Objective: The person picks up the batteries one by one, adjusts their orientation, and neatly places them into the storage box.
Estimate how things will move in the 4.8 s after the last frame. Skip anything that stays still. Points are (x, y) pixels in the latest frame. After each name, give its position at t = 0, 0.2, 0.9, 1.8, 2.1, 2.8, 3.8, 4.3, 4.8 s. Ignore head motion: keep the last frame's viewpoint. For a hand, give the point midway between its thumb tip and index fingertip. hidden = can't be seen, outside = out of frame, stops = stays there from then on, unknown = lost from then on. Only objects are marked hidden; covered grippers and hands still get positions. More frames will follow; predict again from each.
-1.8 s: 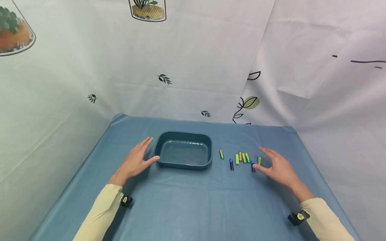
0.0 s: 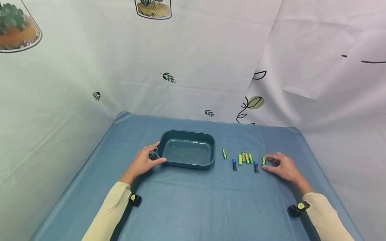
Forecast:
green and yellow battery: (264, 161) (264, 157) (239, 140) (205, 129) (196, 130) (180, 134) (169, 140) (167, 143) (168, 145)
right hand: (264, 164) (263, 160) (237, 143) (201, 132) (192, 132) (176, 136) (164, 142) (163, 145) (163, 148)

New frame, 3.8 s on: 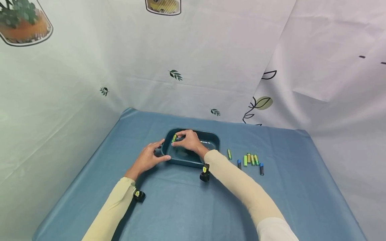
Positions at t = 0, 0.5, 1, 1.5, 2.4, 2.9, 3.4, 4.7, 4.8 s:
right hand: (170, 140) (168, 142) (168, 146) (167, 147) (201, 140) (246, 142) (262, 159) (262, 171) (262, 172)

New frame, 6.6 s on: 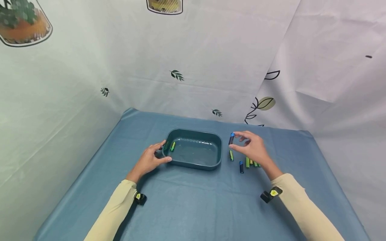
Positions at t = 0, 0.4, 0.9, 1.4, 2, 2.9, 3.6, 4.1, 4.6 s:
black and blue battery: (232, 139) (220, 136) (204, 136) (193, 138) (185, 139) (179, 142) (178, 145) stops
right hand: (230, 141) (217, 138) (201, 138) (190, 139) (182, 140) (175, 143) (173, 146) (172, 147) (174, 144)

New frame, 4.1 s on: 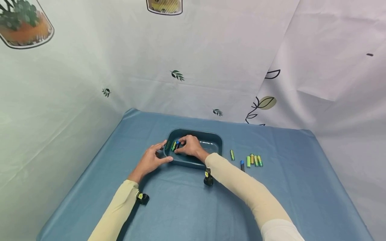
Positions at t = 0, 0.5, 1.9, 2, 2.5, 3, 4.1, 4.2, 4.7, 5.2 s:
green and yellow battery: (260, 161) (260, 161) (260, 161) (260, 161) (260, 161) (260, 161) (261, 160) (262, 159) (262, 152) (251, 143)
right hand: (173, 147) (174, 144) (260, 152) (261, 154) (261, 159) (260, 161) (260, 162) (261, 161) (261, 154) (250, 145)

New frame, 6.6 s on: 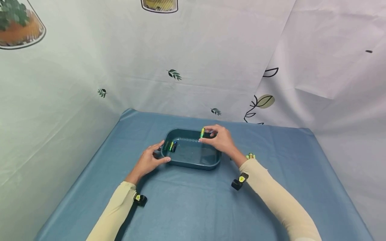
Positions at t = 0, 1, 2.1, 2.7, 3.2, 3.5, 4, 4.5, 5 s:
green and yellow battery: (202, 133) (184, 138) (179, 145) stops
right hand: (199, 135) (179, 140) (174, 148) (173, 148) (176, 141) (186, 135) (221, 128) (248, 138) (254, 154)

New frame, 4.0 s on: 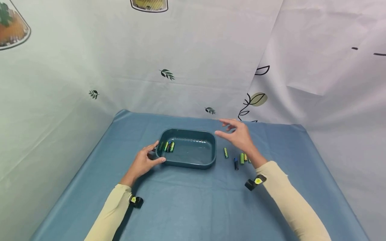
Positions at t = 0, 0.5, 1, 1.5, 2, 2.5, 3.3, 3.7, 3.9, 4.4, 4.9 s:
green and yellow battery: (249, 157) (249, 157) (249, 157) (249, 157) (249, 157) (249, 157) (250, 155) (250, 150) (249, 145) (240, 137) (223, 134)
right hand: (215, 127) (241, 136) (248, 151) (249, 156) (249, 159) (248, 159) (249, 157) (249, 152) (248, 147) (239, 139) (220, 135)

